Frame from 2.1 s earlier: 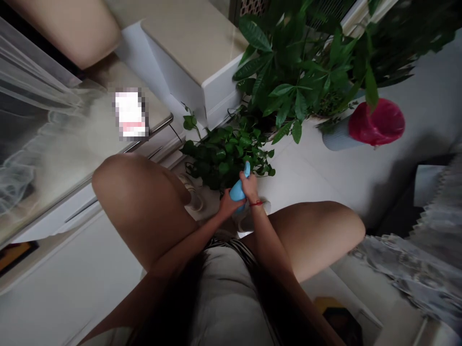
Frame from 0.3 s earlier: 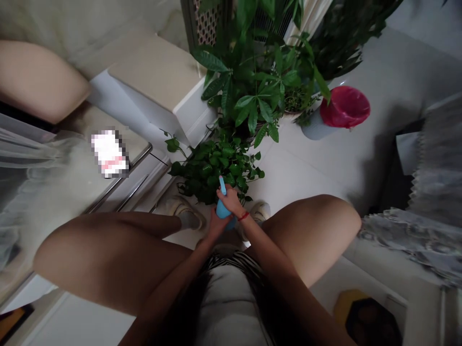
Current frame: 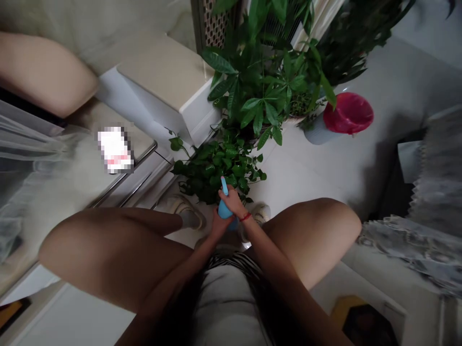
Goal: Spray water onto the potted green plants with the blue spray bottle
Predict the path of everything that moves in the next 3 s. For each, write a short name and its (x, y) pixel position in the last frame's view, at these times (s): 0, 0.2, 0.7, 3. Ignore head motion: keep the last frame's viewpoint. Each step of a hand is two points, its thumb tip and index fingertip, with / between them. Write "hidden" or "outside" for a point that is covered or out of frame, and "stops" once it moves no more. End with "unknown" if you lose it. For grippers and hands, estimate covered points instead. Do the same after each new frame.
blue spray bottle: (226, 206) (228, 206) (232, 206) (243, 206)
left hand: (234, 216)/(222, 208) (235, 216)/(222, 208) (239, 218)/(226, 210) (248, 220)/(239, 208)
right hand: (219, 191)/(219, 192) (221, 191)/(221, 193) (226, 191)/(226, 194) (244, 190)/(243, 192)

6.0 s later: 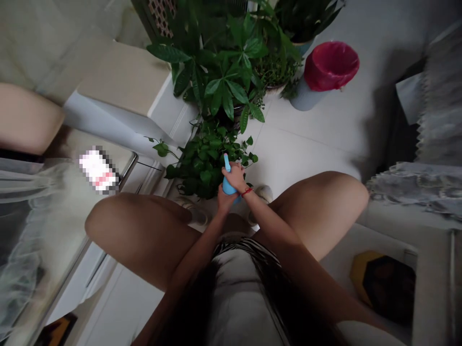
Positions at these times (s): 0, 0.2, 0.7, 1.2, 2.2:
blue spray bottle: (230, 183) (229, 176) (226, 175) (222, 174) (212, 183)
left hand: (239, 191)/(229, 182) (239, 186)/(227, 176) (236, 185)/(224, 175) (232, 185)/(219, 176) (225, 191)/(210, 185)
right hand: (222, 168)/(223, 168) (222, 161)/(223, 162) (218, 159)/(219, 161) (213, 160)/(214, 162) (201, 169)/(204, 171)

